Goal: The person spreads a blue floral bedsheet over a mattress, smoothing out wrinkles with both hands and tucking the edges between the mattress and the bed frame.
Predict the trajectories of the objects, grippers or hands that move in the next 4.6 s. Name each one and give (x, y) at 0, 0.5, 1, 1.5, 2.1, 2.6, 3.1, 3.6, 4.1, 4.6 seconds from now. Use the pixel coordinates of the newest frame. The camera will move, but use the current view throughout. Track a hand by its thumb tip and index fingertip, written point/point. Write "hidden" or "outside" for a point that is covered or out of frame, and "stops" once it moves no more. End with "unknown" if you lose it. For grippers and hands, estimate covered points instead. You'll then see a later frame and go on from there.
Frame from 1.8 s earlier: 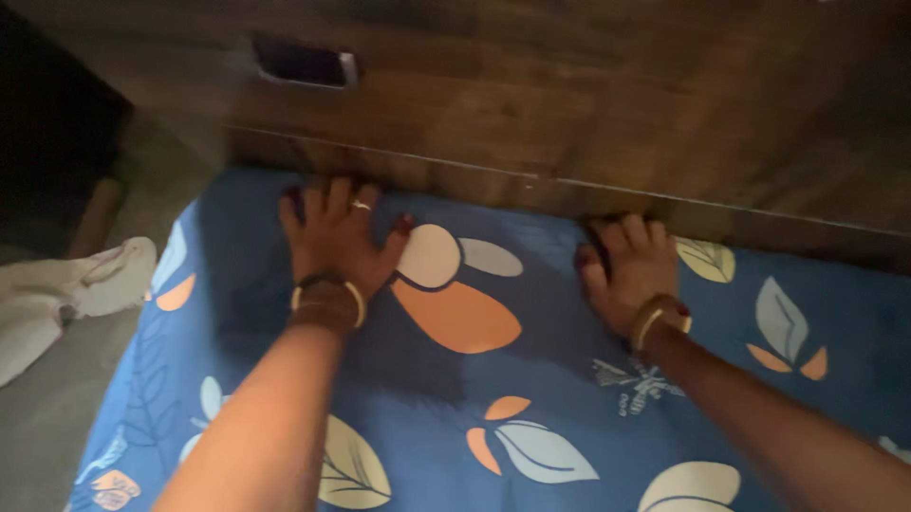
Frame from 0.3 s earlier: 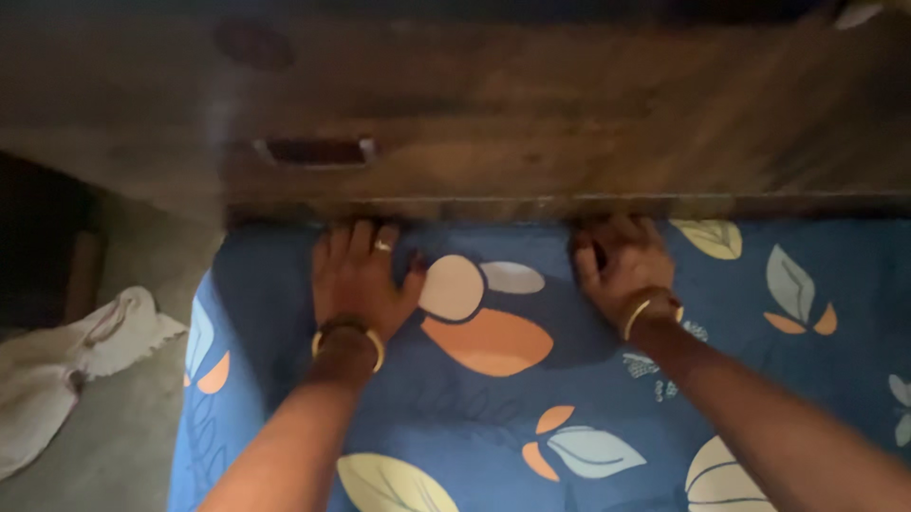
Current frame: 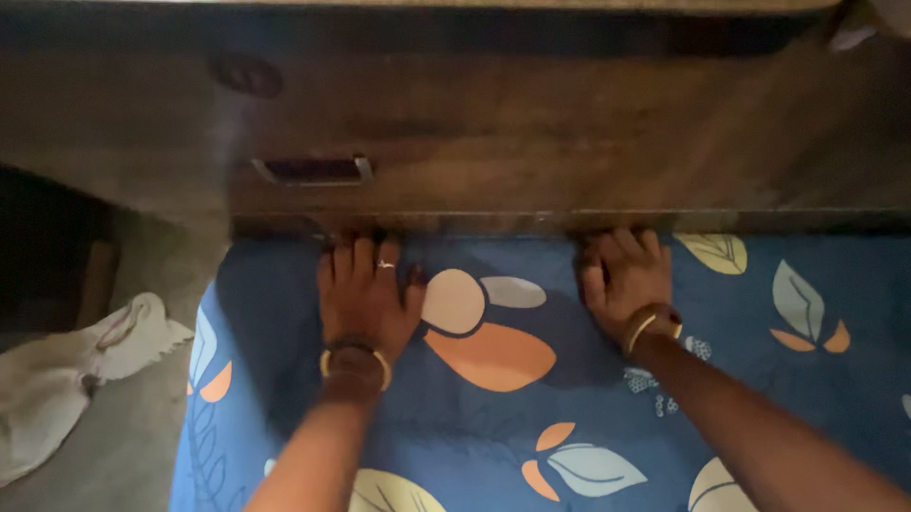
blue floral bedsheet: (530, 373) (549, 399) (623, 396) (699, 393) (734, 486) (655, 475) (719, 485) (720, 505) outside outside
left hand: (418, 272)/(391, 240) (524, 348)/(517, 288) (524, 349)/(530, 288) (518, 344)/(524, 285) (504, 334)/(515, 282) (510, 335)/(514, 278) (514, 320)/(557, 260) (637, 356)/(671, 304) (654, 362)/(685, 291) (612, 350)/(660, 287)
right hand: (590, 264)/(593, 254) (586, 260)/(585, 243) (584, 263)/(588, 250) (599, 280)/(605, 243) (742, 365)/(786, 331) (743, 361)/(782, 331) (747, 368)/(793, 338) (748, 377)/(797, 357) outside (784, 511)/outside

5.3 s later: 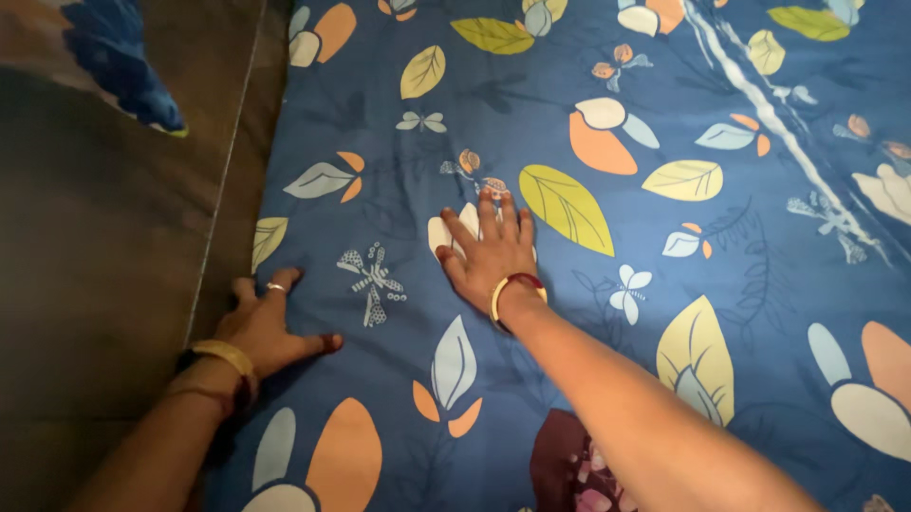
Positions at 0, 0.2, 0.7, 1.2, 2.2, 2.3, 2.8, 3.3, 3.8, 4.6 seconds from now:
blue floral bedsheet: (576, 249) (576, 228) (558, 172) (558, 138) (548, 102) (547, 99) (514, 97) (515, 88) (526, 79) (533, 84)
left hand: (336, 345)/(287, 273) (340, 338)/(290, 270) (439, 278)/(388, 215) (438, 277)/(382, 211) (351, 148)/(298, 127) (356, 145)/(294, 128) (355, 146)/(297, 105) (339, 129)/(300, 101) (369, 109)/(352, 72) (473, 74)/(453, 49)
right hand: (442, 251)/(446, 210) (436, 251)/(438, 210) (443, 250)/(445, 208) (518, 157)/(529, 118) (378, 197)/(369, 164) (414, 158)/(407, 130) (342, 113)/(337, 82) (382, 88)/(371, 62) (451, 68)/(462, 35) (574, 57)/(588, 24)

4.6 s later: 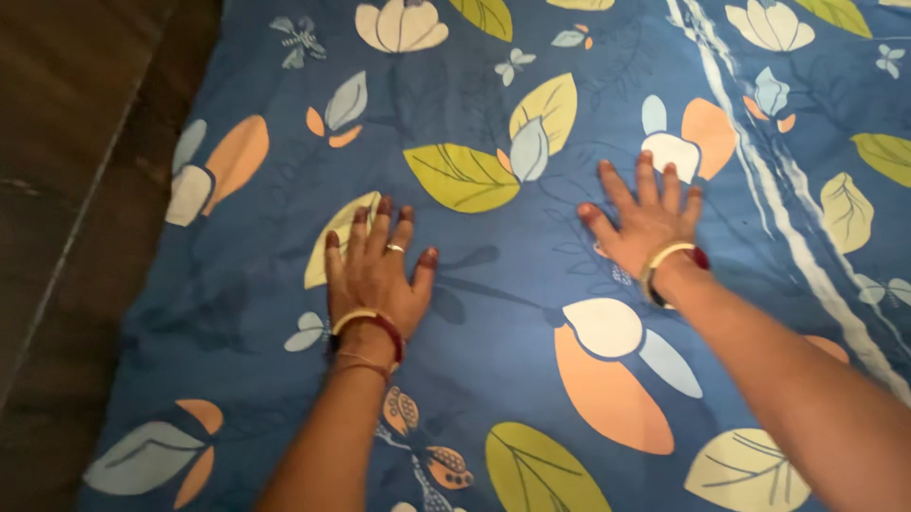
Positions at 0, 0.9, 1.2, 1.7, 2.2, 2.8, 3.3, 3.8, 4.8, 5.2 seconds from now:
blue floral bedsheet: (520, 256) (558, 235) (546, 232) (485, 254) (476, 268) (507, 299) (528, 300) (553, 307) (541, 297) (524, 304)
left hand: (430, 251)/(403, 207) (288, 264)/(198, 244) (276, 263)/(169, 240) (237, 277)/(181, 239) (260, 405)/(174, 325) (260, 402)/(169, 348) (247, 422)/(159, 378) (236, 463)/(166, 388) (270, 455)/(190, 367) (269, 432)/(194, 359)
right hand: (581, 215)/(603, 165) (548, 209)/(564, 162) (418, 223)/(431, 170) (243, 260)/(232, 214) (218, 283)/(216, 237) (343, 284)/(340, 227) (409, 281)/(423, 228) (245, 462)/(226, 400) (276, 430)/(261, 370) (345, 350)/(357, 292)

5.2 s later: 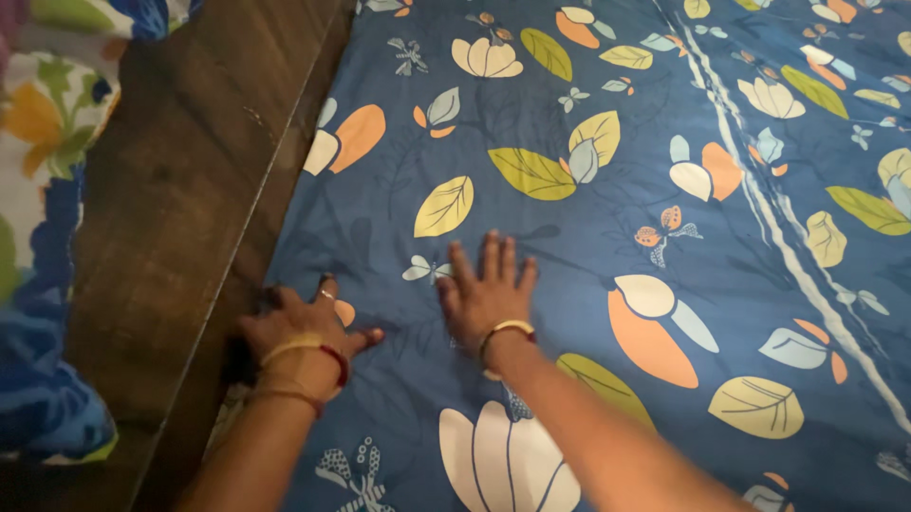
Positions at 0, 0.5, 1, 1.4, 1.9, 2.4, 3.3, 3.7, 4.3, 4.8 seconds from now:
blue floral bedsheet: (591, 256) (592, 259) (587, 264) (561, 290) (559, 296) (535, 299) (553, 328) (557, 338) (560, 339) (569, 379)
left hand: (381, 336)/(323, 275) (374, 287)/(330, 253) (367, 306)/(310, 250) (322, 365)/(259, 339) (335, 403)/(282, 341) (352, 430)/(278, 353) (307, 423)/(291, 370) (363, 468)/(303, 357) (330, 466)/(280, 358) (323, 479)/(291, 418)
right hand: (442, 283)/(453, 241) (409, 341)/(392, 325) (448, 277)/(458, 238) (322, 368)/(312, 317) (335, 374)/(338, 315) (453, 318)/(465, 275) (548, 314)/(567, 271) (477, 334)/(489, 292) (524, 313)/(540, 269) (343, 458)/(343, 394)

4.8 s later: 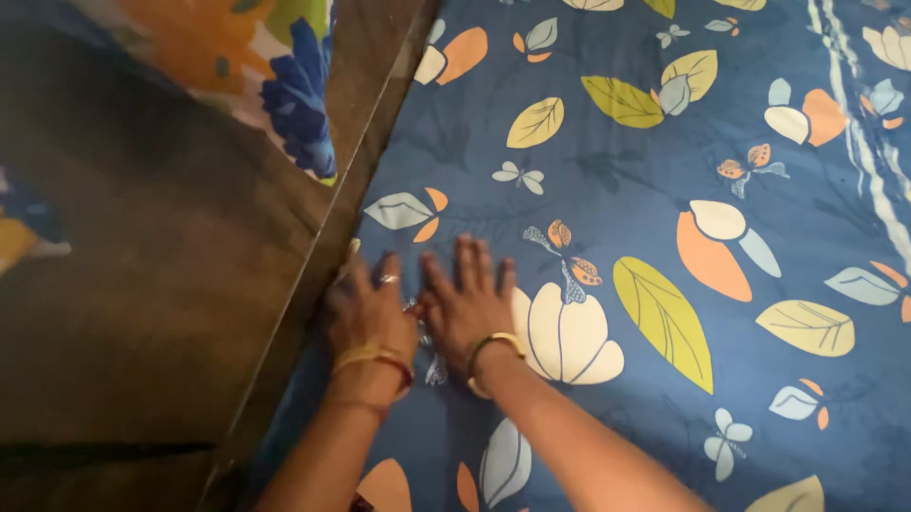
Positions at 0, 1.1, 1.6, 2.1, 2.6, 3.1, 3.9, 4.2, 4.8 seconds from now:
blue floral bedsheet: (626, 256) (581, 359) (518, 471) (512, 505) outside outside outside outside outside
left hand: (411, 308)/(391, 256) (357, 438)/(313, 368) outside outside outside outside outside outside outside
right hand: (426, 298)/(430, 250) (334, 410)/(323, 355) outside/(258, 455) outside/(228, 476) (245, 511)/(249, 464) outside/(252, 466) outside outside outside

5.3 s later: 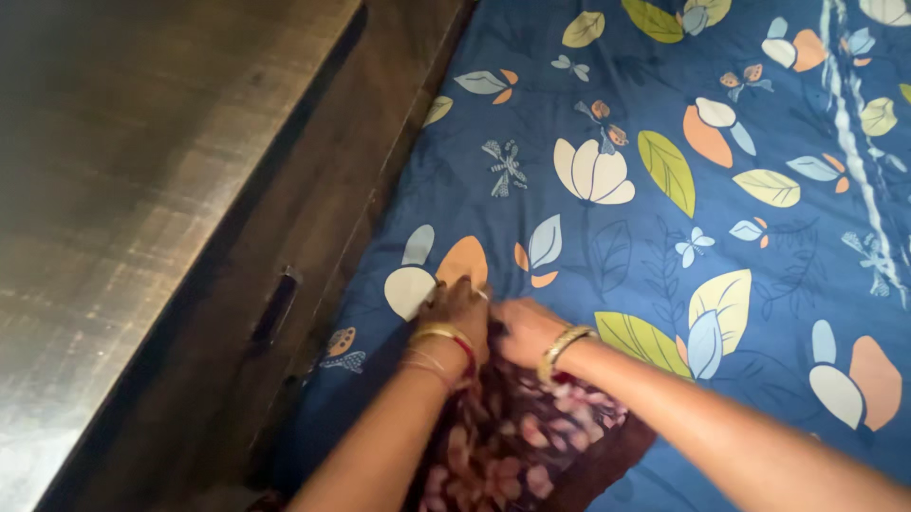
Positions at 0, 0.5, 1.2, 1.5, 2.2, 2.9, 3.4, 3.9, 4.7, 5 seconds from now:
blue floral bedsheet: (641, 242) (641, 242) (630, 240) (620, 223) (611, 206) (636, 213) (658, 232) (776, 193) (769, 222) (846, 204)
left hand: (469, 344)/(486, 297) (426, 445)/(432, 402) (431, 317)/(395, 262) (437, 327)/(375, 264) (401, 370)/(335, 318) (414, 376)/(345, 306) (579, 272)/(556, 229) (577, 269)/(566, 229) (780, 260)/(777, 223) (785, 264)/(779, 227)
right hand: (498, 334)/(488, 320) (408, 483)/(410, 479) (420, 314)/(400, 260) (418, 299)/(370, 253) (412, 283)/(402, 229) (434, 287)/(423, 234) (588, 260)/(603, 221) (618, 263)/(621, 221) (765, 258)/(770, 216) (786, 263)/(792, 225)

